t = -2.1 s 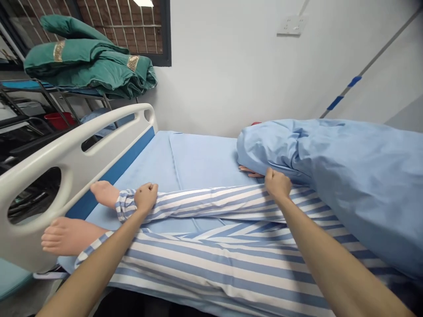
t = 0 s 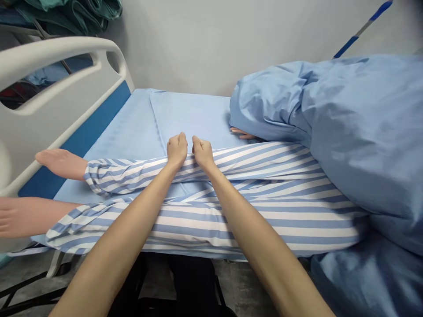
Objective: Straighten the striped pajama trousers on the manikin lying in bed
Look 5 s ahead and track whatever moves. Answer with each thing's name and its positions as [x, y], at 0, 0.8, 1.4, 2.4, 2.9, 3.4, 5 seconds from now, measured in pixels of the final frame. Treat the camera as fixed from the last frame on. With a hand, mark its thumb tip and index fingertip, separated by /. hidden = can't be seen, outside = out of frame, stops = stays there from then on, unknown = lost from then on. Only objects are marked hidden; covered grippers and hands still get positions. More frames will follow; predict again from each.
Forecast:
striped pajama trousers: [225, 195] [224, 196] [235, 194] [237, 199] [231, 199] [217, 217] [218, 216]
left hand: [183, 136]/[187, 149] [227, 133]/[229, 143] [263, 125]/[263, 136] [141, 186]/[132, 204] [125, 197]/[128, 203] [123, 199]/[127, 201] [63, 195]/[72, 192]
right hand: [192, 132]/[194, 150] [240, 121]/[238, 139] [274, 119]/[266, 135] [276, 130]/[269, 140] [211, 189]/[205, 187] [147, 252]/[156, 260] [115, 210]/[115, 219]

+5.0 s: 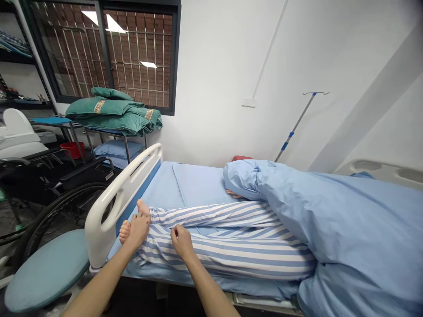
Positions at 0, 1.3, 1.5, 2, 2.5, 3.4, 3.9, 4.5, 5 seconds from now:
striped pajama trousers: [225, 236] [225, 236] [227, 236] [225, 236] [224, 234] [222, 237] [222, 235] [220, 236] [214, 236]
left hand: [151, 221]/[151, 221] [172, 222]/[170, 232] [174, 222]/[173, 231] [172, 228]/[171, 237] [180, 219]/[177, 229] [185, 226]/[183, 235] [190, 228]/[190, 237] [193, 228]/[192, 237] [202, 227]/[202, 235]
right hand: [176, 230]/[174, 236] [175, 226]/[173, 236] [178, 224]/[175, 234] [180, 222]/[178, 233] [184, 225]/[181, 236] [193, 227]/[190, 237] [195, 225]/[190, 234] [203, 226]/[202, 236] [209, 223]/[204, 231]

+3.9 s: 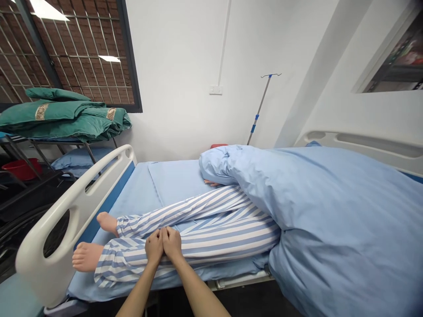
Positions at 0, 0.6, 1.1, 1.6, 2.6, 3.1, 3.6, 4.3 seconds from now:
striped pajama trousers: [195, 231] [194, 232] [187, 234] [188, 234] [191, 234] stops
left hand: [161, 232]/[162, 241] [165, 231]/[165, 241] [174, 228]/[176, 236] [177, 229]/[178, 238] [189, 227]/[188, 237] [199, 226]/[198, 235] [199, 226]/[199, 235] [212, 224]/[213, 227]
right hand: [165, 228]/[162, 239] [175, 226]/[174, 238] [180, 222]/[176, 232] [188, 225]/[185, 236] [200, 225]/[199, 235] [203, 222]/[198, 231] [211, 223]/[209, 231] [219, 215]/[216, 227]

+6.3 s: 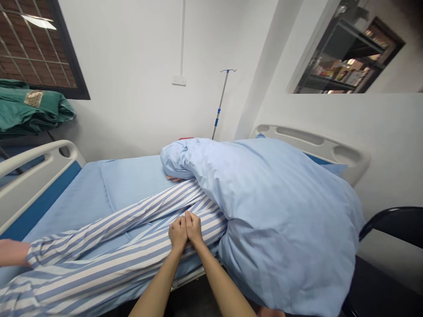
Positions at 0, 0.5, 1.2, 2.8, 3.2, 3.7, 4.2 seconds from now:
left hand: [183, 218]/[186, 227] [185, 222]/[186, 232] [57, 272]/[48, 288] [46, 267]/[60, 271] [39, 274]/[46, 287] [55, 269]/[67, 266] [52, 270]/[65, 264]
right hand: [187, 213]/[186, 224] [202, 207]/[201, 217] [199, 208]/[199, 215] [54, 270]/[54, 282] [59, 265]/[58, 278] [54, 265]/[53, 279] [47, 269]/[45, 283]

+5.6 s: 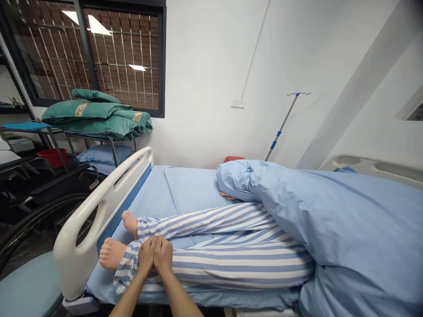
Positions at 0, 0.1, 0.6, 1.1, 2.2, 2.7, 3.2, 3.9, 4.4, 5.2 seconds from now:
striped pajama trousers: [217, 245] [216, 246] [214, 245] [213, 246] [214, 247] [215, 248] [208, 247] [213, 248] stops
left hand: [156, 237]/[157, 244] [156, 233]/[157, 243] [161, 238]/[162, 246] [166, 236]/[164, 246] [174, 237]/[174, 246] [181, 232]/[182, 241] [178, 236]/[180, 240] [186, 222]/[187, 235] [186, 234]/[190, 243] [193, 230]/[194, 240]
right hand: [160, 236]/[154, 246] [163, 234]/[155, 244] [166, 232]/[159, 242] [171, 236]/[166, 243] [179, 237]/[174, 245] [185, 233]/[177, 242] [184, 231]/[179, 241] [191, 230]/[182, 241] [191, 229]/[185, 241] [198, 231]/[190, 243]

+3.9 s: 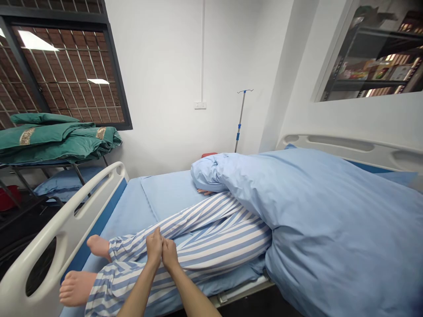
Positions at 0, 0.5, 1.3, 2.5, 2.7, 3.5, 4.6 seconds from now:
left hand: [157, 230]/[159, 243] [160, 243]/[166, 250] [165, 236]/[168, 245] [171, 233]/[172, 243] [175, 234]/[176, 243] [179, 237]/[183, 247] [185, 239]/[188, 242]
right hand: [163, 237]/[157, 250] [163, 236]/[159, 249] [170, 236]/[164, 250] [177, 234]/[171, 248] [179, 233]/[173, 246] [183, 232]/[180, 246] [192, 232]/[190, 243]

